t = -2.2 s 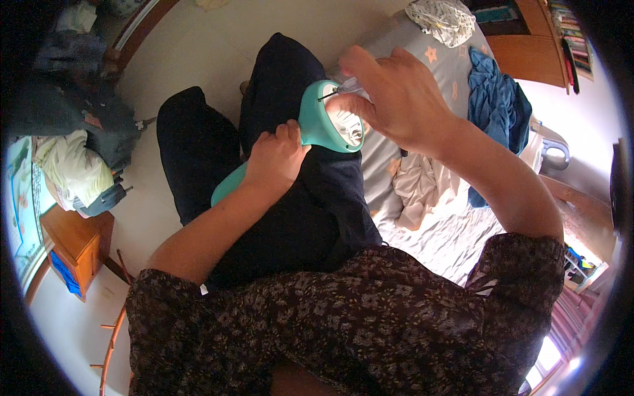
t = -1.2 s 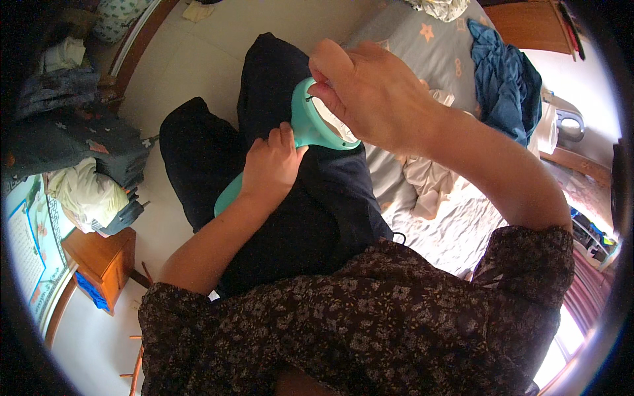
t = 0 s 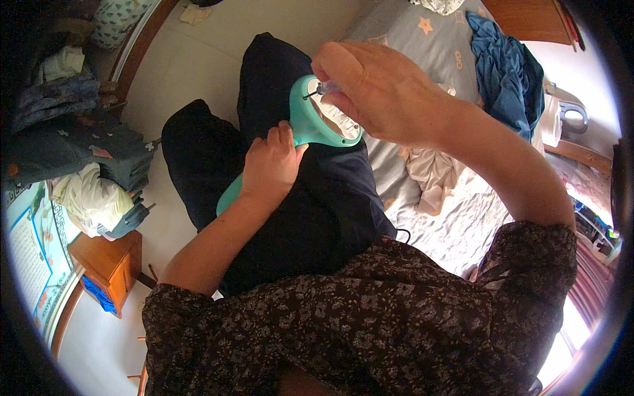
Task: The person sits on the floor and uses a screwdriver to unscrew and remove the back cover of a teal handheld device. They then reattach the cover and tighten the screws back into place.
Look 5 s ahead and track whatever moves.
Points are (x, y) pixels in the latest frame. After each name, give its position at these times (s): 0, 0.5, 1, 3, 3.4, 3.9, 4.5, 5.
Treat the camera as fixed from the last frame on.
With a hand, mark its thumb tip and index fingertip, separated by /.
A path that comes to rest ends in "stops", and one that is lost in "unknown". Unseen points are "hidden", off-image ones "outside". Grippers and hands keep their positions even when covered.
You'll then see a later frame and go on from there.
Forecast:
teal handheld garment steamer: (308, 124) (306, 123) (306, 124) (299, 134) stops
clear-handled screwdriver: (323, 88) (322, 79) (325, 78) (371, 116) (368, 116) (357, 122) (338, 118) (340, 118)
right hand: (320, 95)/(327, 76) (315, 88)/(320, 68) (318, 86)/(329, 69) (382, 121)/(390, 116) (376, 121)/(385, 116) (353, 130)/(372, 123) (331, 128)/(354, 113) (330, 131)/(357, 118)

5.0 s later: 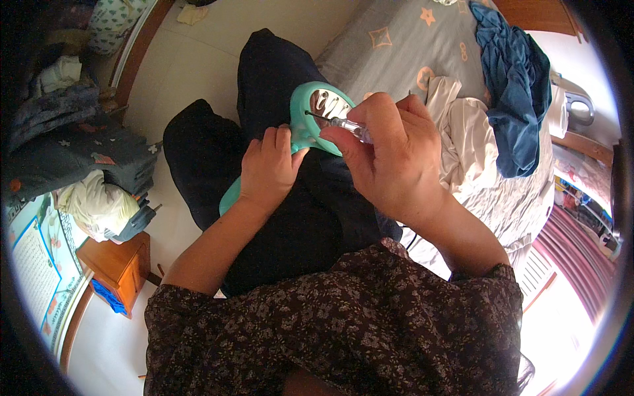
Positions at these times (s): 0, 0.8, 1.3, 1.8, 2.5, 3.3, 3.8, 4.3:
clear-handled screwdriver: (337, 122) (336, 115) (349, 117) (363, 112) (318, 112) (330, 113) (325, 114) (317, 115)
right hand: (327, 136)/(355, 122) (343, 117)/(343, 94) (338, 125)/(372, 119) (345, 115)/(390, 124) (346, 125)/(333, 99) (340, 123)/(340, 94) (320, 143)/(346, 109) (322, 137)/(320, 102)

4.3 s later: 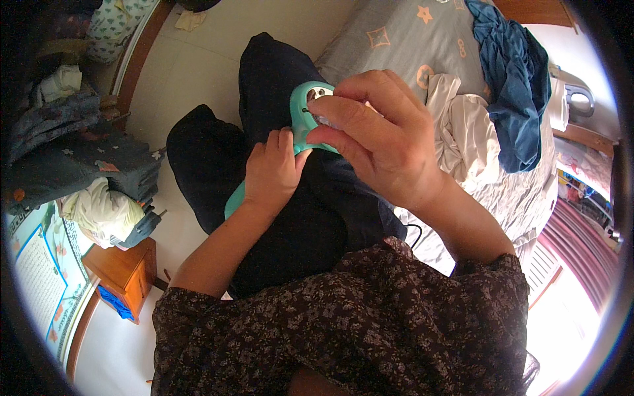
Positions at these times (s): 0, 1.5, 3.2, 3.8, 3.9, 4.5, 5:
clear-handled screwdriver: (318, 117) (323, 114) (318, 100) (309, 103) (308, 103) (299, 106) (295, 103)
right hand: (324, 138)/(321, 104) (330, 127)/(330, 102) (327, 111)/(327, 90) (313, 104)/(328, 91) (314, 106)/(331, 92) (311, 103)/(307, 92) (286, 89)/(292, 77)

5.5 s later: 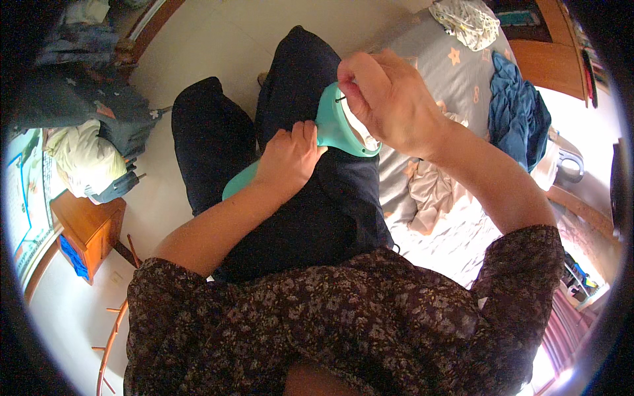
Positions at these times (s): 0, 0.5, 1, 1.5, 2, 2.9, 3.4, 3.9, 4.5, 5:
teal handheld garment steamer: (330, 129) (330, 123) (328, 125) (329, 126) (328, 128) (314, 141) (322, 130) (318, 130) (299, 127) (245, 84)
clear-handled screwdriver: (343, 97) (335, 89) (332, 90) (329, 91) (333, 98) (340, 109) (345, 95) (392, 102) (409, 127) (392, 120)
left hand: (323, 151)/(311, 132) (324, 147)/(308, 129) (323, 148)/(308, 133) (323, 150)/(309, 126) (320, 151)/(305, 132) (293, 154)/(296, 126) (307, 153)/(298, 130) (311, 150)/(297, 126) (299, 147)/(285, 121) (264, 98)/(237, 68)
right hand: (346, 87)/(349, 76) (339, 70)/(338, 61) (325, 75)/(314, 82) (326, 21)/(341, 69) (324, 36)/(344, 86) (353, 53)/(370, 98) (370, 69)/(362, 80) (414, 95)/(403, 84) (457, 130)/(444, 119) (437, 112)/(422, 105)

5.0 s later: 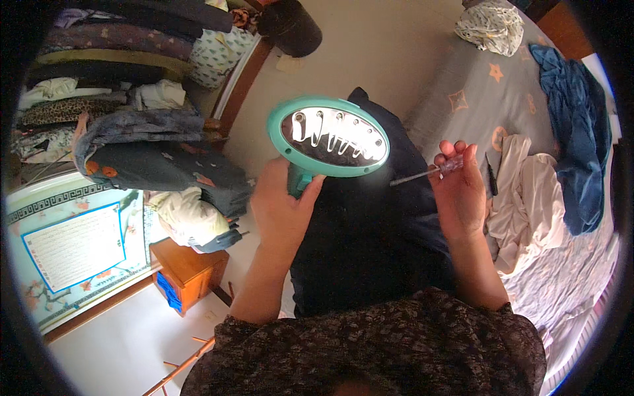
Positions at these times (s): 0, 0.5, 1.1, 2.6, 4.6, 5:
teal handheld garment steamer: (304, 167) (310, 161) (310, 162) (322, 165) (386, 183) (388, 183)
clear-handled screwdriver: (436, 170) (429, 169) (413, 169) (410, 157) (418, 165) (419, 155)
left hand: (322, 176)/(296, 156) (328, 170)/(301, 149) (326, 169)/(300, 153) (334, 178)/(310, 160) (387, 202)/(371, 183) (387, 201)/(371, 185)
right hand: (476, 148)/(459, 147) (470, 153)/(452, 152) (457, 154)/(439, 154) (446, 157)/(441, 153) (394, 169)/(425, 169) (395, 154)/(433, 158)

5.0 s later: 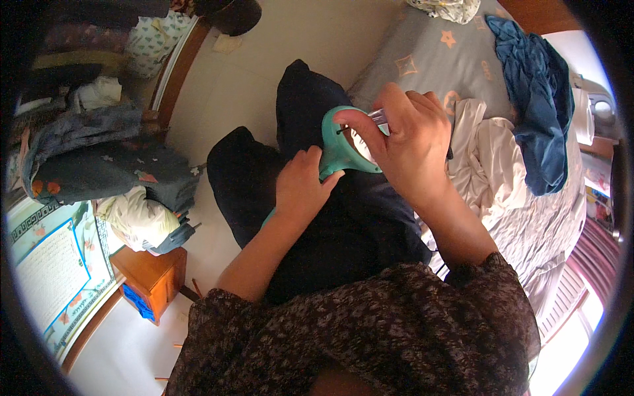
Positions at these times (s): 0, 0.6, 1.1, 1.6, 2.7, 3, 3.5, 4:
clear-handled screwdriver: (369, 119) (354, 113) (336, 96) (330, 92) (352, 100) (351, 103) (341, 99) (346, 100)
right hand: (340, 121)/(384, 122) (333, 110)/(361, 110) (326, 96)/(333, 83) (328, 94)/(337, 77) (338, 99)/(361, 83) (329, 107)/(357, 94) (339, 102)/(339, 91) (352, 101)/(343, 88)

